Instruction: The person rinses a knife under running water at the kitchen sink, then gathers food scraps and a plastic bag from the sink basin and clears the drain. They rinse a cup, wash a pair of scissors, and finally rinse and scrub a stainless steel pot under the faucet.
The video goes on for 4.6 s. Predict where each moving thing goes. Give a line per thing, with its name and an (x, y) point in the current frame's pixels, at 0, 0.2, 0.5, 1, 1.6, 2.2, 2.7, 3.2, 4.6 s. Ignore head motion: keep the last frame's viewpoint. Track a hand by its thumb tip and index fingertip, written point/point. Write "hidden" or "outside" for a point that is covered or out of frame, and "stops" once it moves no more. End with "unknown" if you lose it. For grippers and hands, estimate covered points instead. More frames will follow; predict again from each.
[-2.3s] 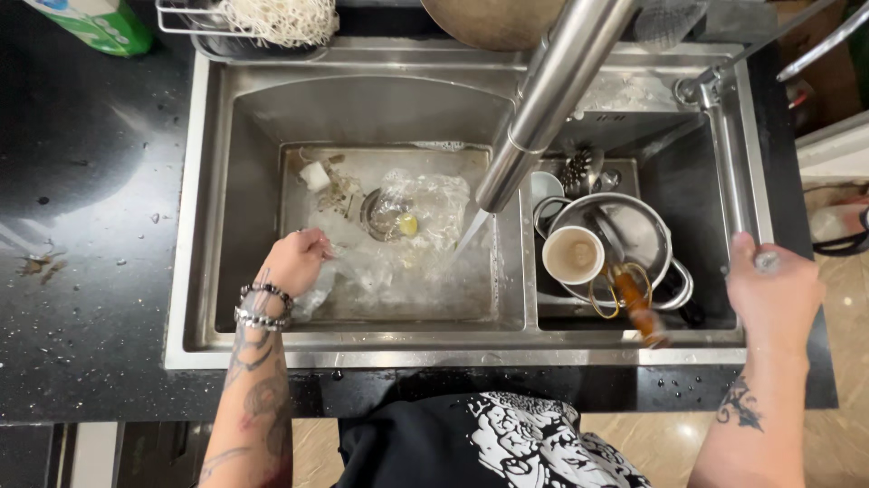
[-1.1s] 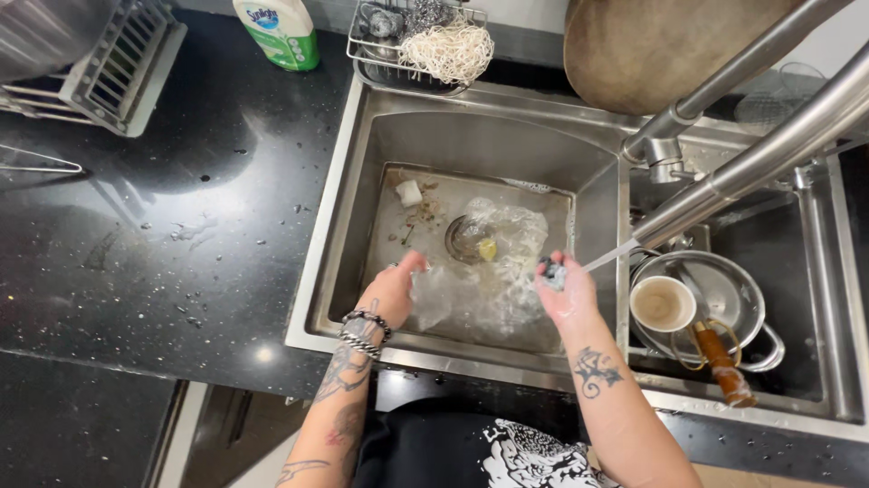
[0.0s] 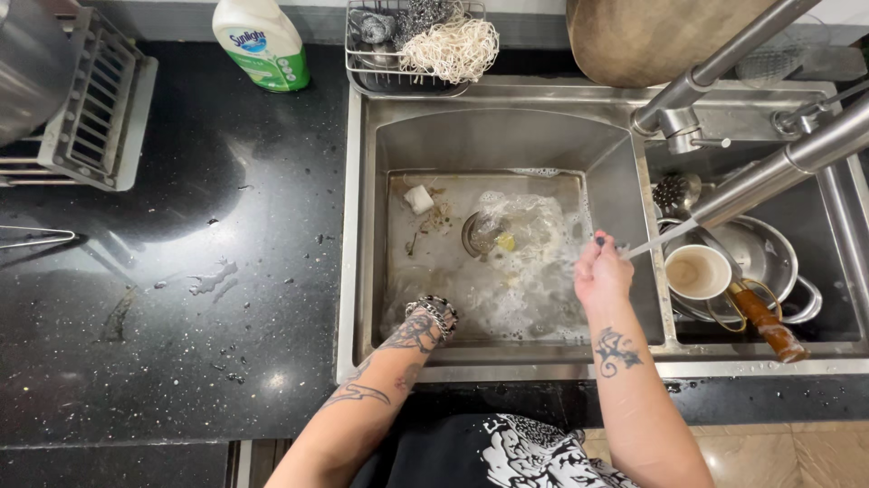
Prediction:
grey-blue dishcloth: (599, 245) (593, 251) (599, 249) (610, 245) (566, 205) (524, 166) (432, 42) stops
clear plastic bag: (434, 286) (438, 284) (459, 287) (456, 264) (471, 250) (463, 256) (454, 264) (442, 250) (463, 202)
left hand: (452, 332)/(453, 323) (442, 332)/(444, 325) (445, 287)/(452, 283) (447, 267)/(452, 258) (468, 215)/(462, 212) (474, 231)/(452, 234) (455, 223)/(440, 228) (441, 223)/(427, 219) (459, 285)/(438, 283)
right hand: (610, 233)/(599, 233) (631, 236)/(613, 252) (627, 228)/(619, 244) (617, 228)/(614, 228) (626, 232)/(613, 259) (529, 147)/(532, 148) (473, 185)/(464, 181) (463, 252)/(451, 249) (515, 133)/(508, 136)

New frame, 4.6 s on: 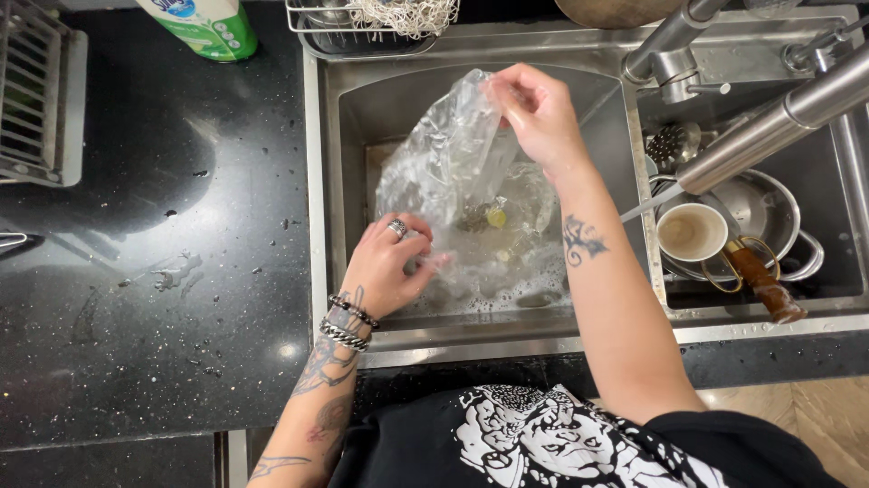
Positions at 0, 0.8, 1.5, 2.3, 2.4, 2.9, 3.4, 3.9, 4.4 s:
clear plastic bag: (441, 169) (411, 240) (408, 232) (432, 219) (433, 222) (404, 244) (393, 261) (393, 250) (384, 248)
crumpled plastic wrap with yellowish food scraps: (517, 210) (493, 218) (492, 265) (480, 174) (456, 186) (433, 220) (404, 262) (398, 252) (392, 247)
white square food chunk: (399, 162) (399, 162) (399, 162) (399, 162) (399, 162) (399, 162) (399, 162) (474, 193) (476, 193)
left hand: (442, 260)/(420, 260) (399, 207)/(391, 204) (411, 177)/(383, 202) (452, 206)/(412, 190) (452, 198)/(411, 181) (410, 202)/(393, 194) (376, 221)/(382, 224) (341, 227)/(354, 233) (322, 216)/(344, 222)
right hand: (495, 87)/(488, 91) (453, 243)/(468, 202) (487, 259)/(477, 243) (481, 185)/(473, 166) (452, 208)/(445, 182) (396, 256)/(392, 235) (490, 215)/(486, 212) (459, 229)/(468, 192) (472, 225)/(476, 200)

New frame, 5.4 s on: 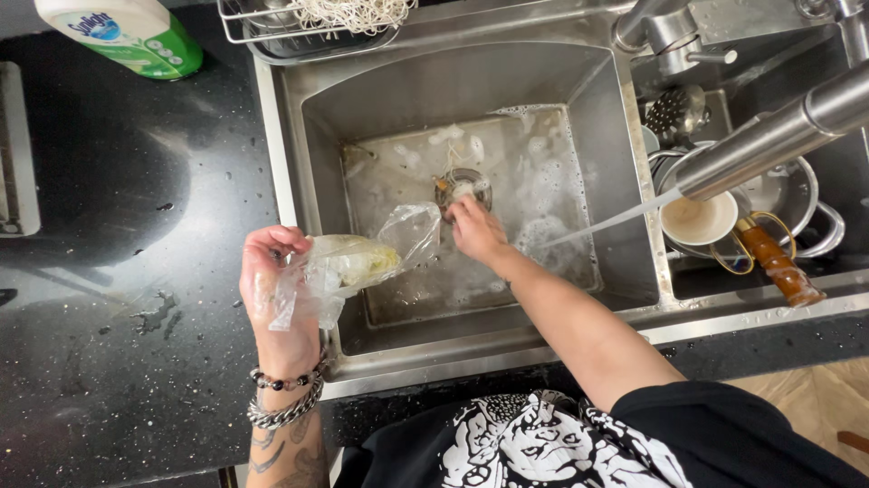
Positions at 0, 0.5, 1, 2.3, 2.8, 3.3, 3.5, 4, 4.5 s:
clear plastic bag: (349, 264) (351, 263) (382, 283) stops
crumpled plastic wrap with yellowish food scraps: (367, 262) (368, 260) (386, 283) stops
left hand: (251, 253)/(288, 239) (256, 252)/(292, 239) (342, 257)/(355, 255) (335, 278)/(348, 272) stops
right hand: (454, 230)/(448, 218) (427, 224)/(427, 223) (565, 212)/(564, 209) (465, 222)/(456, 204) (462, 206)/(446, 188) (465, 210)/(457, 192) (463, 214)/(460, 192) (466, 214)/(462, 192) (459, 224)/(463, 192)

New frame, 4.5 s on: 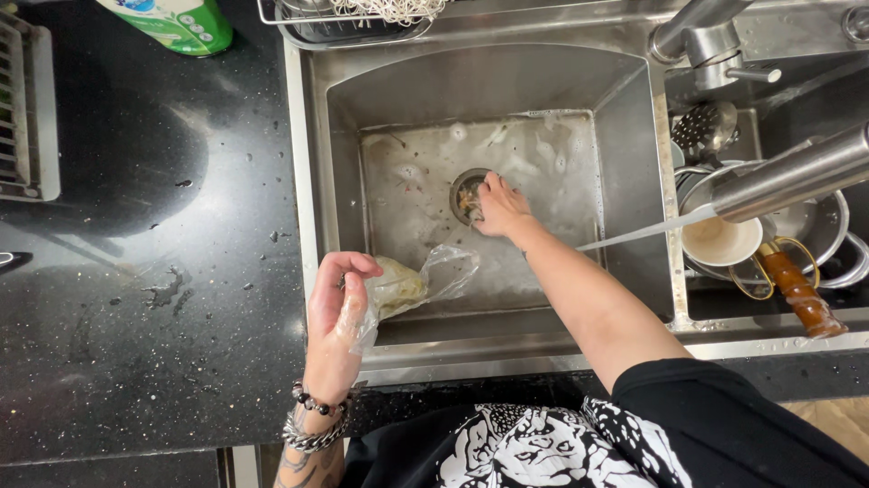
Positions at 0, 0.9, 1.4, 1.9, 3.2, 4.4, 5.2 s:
clear plastic bag: (401, 286) (406, 280) (406, 280) (412, 275) (412, 276) (418, 274) (424, 261)
left hand: (357, 274)/(370, 268) (369, 266)/(383, 267) (371, 266)/(383, 267) (384, 262)/(390, 264) (382, 271)/(391, 274) (392, 265)/(396, 266) (404, 248)/(404, 236)
right hand: (477, 227)/(483, 194) (478, 224)/(482, 192) (476, 225)/(483, 193) (481, 216)/(481, 194) (467, 204)/(478, 200) (470, 219)/(475, 195) (475, 212)/(478, 195)

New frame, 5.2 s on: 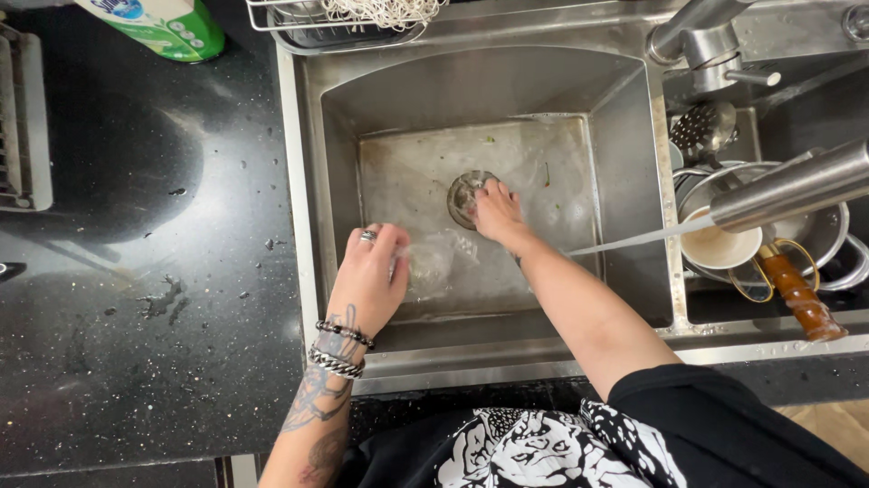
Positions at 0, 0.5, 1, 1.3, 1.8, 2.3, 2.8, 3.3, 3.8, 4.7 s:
clear plastic bag: (422, 268) (427, 253) (426, 250) (426, 246) (424, 247) (409, 263) stops
left hand: (402, 256)/(402, 244) (412, 267)/(418, 256) (415, 274)/(423, 263) (415, 278)/(427, 264) (412, 276)/(420, 262) (379, 268)/(375, 262) (380, 273)/(375, 268) (382, 277)/(377, 271) (379, 281)/(374, 275) (388, 281)/(385, 274)

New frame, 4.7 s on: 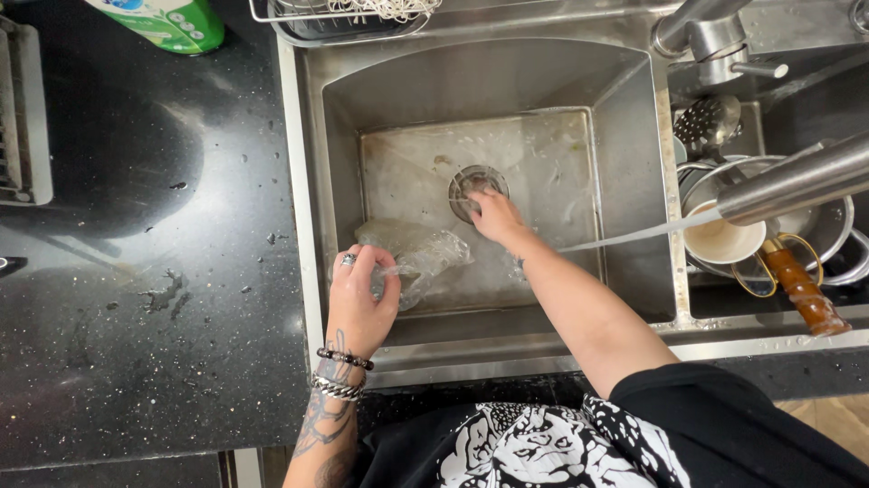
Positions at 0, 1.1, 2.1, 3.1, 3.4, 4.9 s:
clear plastic bag: (410, 256) (413, 257) (413, 257) (407, 261) (386, 264) (400, 256)
round metal drain strainer: (478, 194) (475, 194) (476, 194) (471, 200) (404, 266) (478, 197)
white square food chunk: hidden hidden hidden (471, 208) hidden (400, 260)
left hand: (390, 274)/(388, 266) (394, 274)/(392, 268) (399, 279)/(397, 271) (386, 259)/(364, 274) (406, 274)/(370, 268) (408, 281)/(369, 262)
right hand: (471, 211)/(465, 189) (471, 225)/(484, 206) (477, 222)/(485, 206) (464, 227)/(480, 181) (409, 294)/(401, 248) (476, 226)/(506, 179)

